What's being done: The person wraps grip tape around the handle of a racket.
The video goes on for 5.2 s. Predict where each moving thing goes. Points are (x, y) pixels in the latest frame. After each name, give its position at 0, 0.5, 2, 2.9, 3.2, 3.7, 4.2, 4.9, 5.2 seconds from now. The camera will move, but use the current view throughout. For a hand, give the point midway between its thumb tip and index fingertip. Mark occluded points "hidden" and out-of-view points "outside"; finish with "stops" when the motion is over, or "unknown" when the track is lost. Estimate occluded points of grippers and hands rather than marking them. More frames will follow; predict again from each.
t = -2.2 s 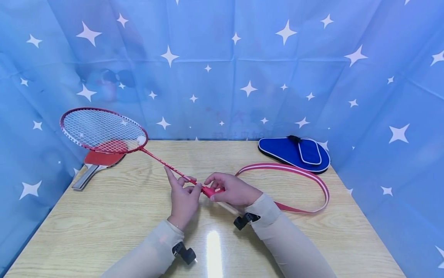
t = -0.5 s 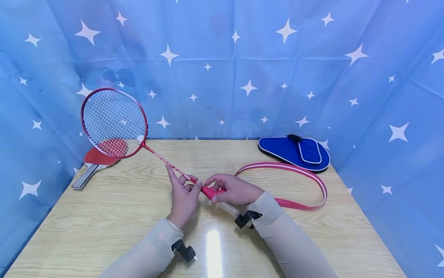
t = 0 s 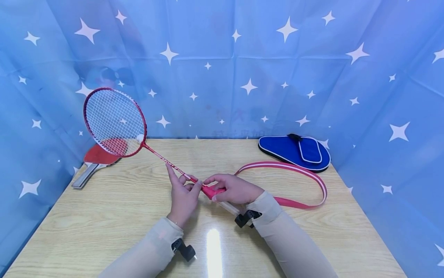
pink grip tape: (300, 170) (299, 169) (296, 168) (295, 167) (295, 167) stops

